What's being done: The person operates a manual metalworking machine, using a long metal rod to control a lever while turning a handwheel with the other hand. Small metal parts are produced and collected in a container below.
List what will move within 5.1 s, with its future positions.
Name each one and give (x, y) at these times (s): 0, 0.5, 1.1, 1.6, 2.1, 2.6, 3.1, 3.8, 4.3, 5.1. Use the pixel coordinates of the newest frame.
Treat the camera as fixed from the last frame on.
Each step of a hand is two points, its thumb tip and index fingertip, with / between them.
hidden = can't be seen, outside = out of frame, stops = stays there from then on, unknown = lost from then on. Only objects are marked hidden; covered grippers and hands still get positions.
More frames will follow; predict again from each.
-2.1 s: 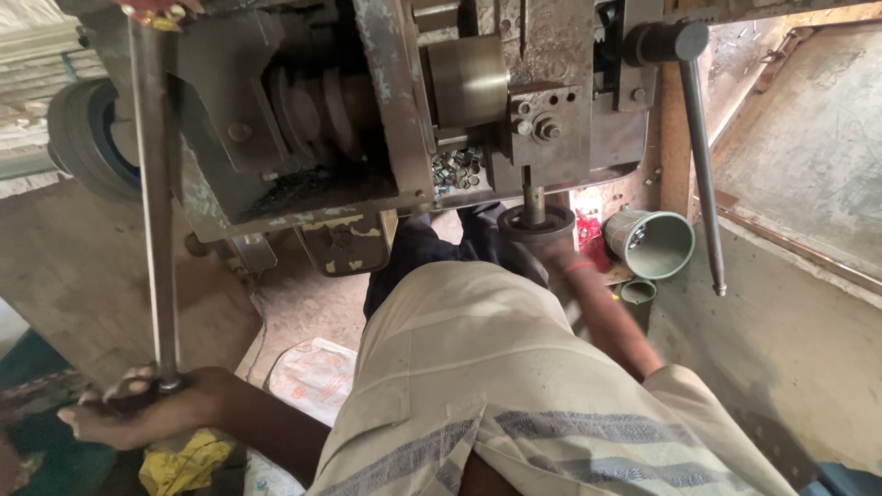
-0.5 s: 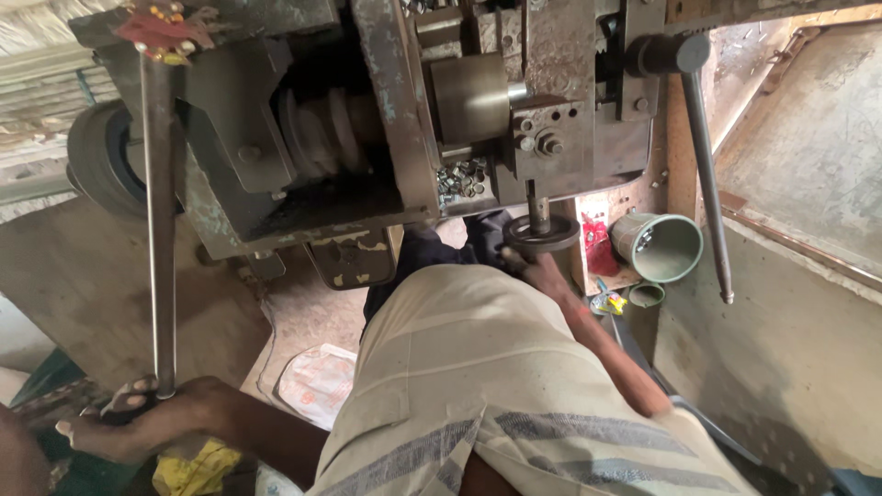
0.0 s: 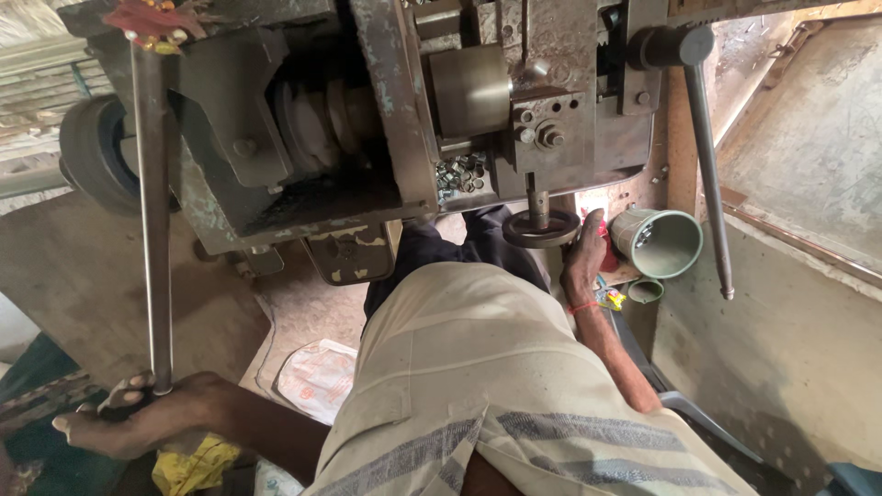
left hand: (68, 429)/(109, 403) (75, 423)/(99, 393) (86, 429)/(99, 395) (66, 424)/(98, 393) (72, 426)/(89, 391) (78, 432)/(100, 400) (104, 427)/(78, 418) (79, 435)/(83, 400) (94, 428)/(86, 398) (106, 412)/(80, 418)
right hand: (603, 210)/(569, 228) (542, 228)/(537, 222) (529, 236)/(520, 226) (516, 240)/(515, 233) (601, 213)/(568, 235) (555, 237)/(545, 235) (537, 236)/(533, 223) (566, 231)/(544, 236) (544, 236)/(537, 241) (538, 240)/(529, 227)

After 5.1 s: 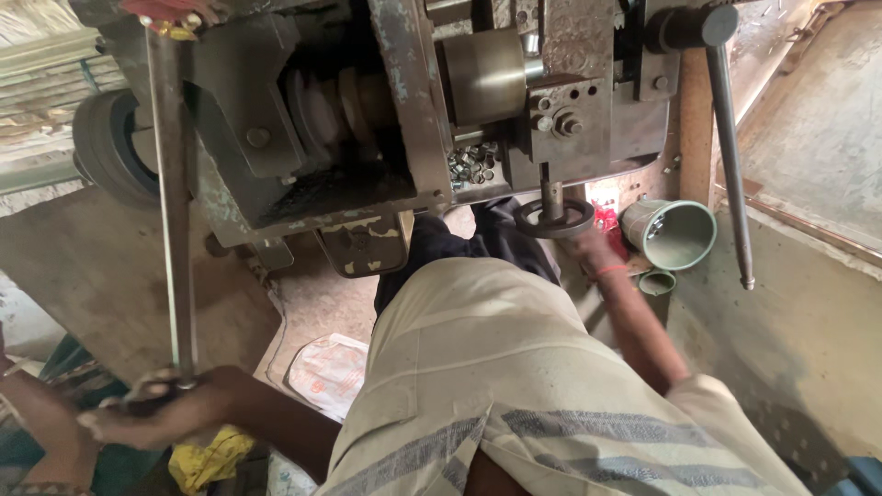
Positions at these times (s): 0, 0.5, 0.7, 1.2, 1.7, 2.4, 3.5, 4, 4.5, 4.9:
left hand: (121, 410)/(96, 416) (142, 392)/(90, 420) (141, 395)/(90, 419) (144, 391)/(89, 419) (135, 418)/(95, 420) (125, 402)/(82, 410) (108, 424)/(88, 405) (121, 421)/(105, 430) (135, 408)/(85, 417) (117, 412)/(94, 407)
right hand: (548, 230)/(538, 217) (525, 232)/(521, 230) (590, 212)/(562, 214) (545, 226)/(540, 230) (539, 244)/(525, 237) (537, 227)/(535, 218) (535, 228)/(532, 224) (557, 229)/(541, 223) (545, 226)/(544, 216) (611, 211)/(573, 211)

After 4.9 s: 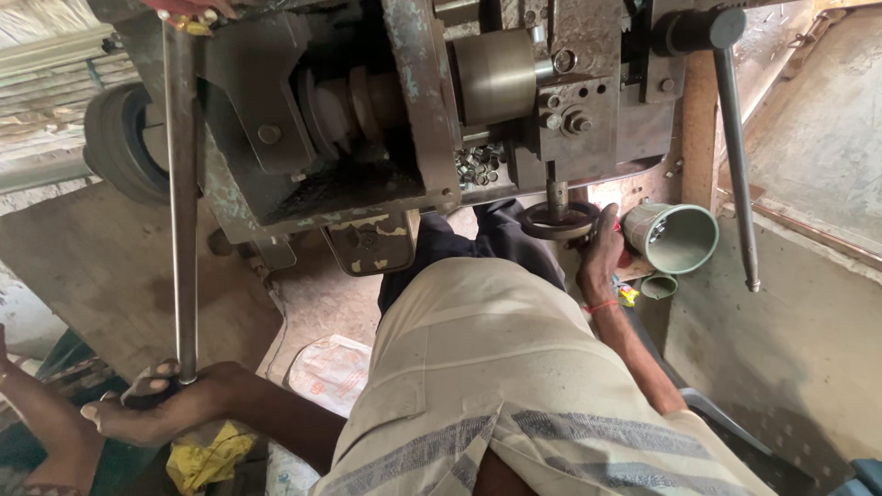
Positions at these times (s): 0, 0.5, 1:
left hand: (122, 403)/(99, 399) (135, 389)/(90, 401) (123, 415)/(100, 409)
right hand: (614, 210)/(577, 211) (557, 226)/(550, 224) (536, 241)/(531, 234)

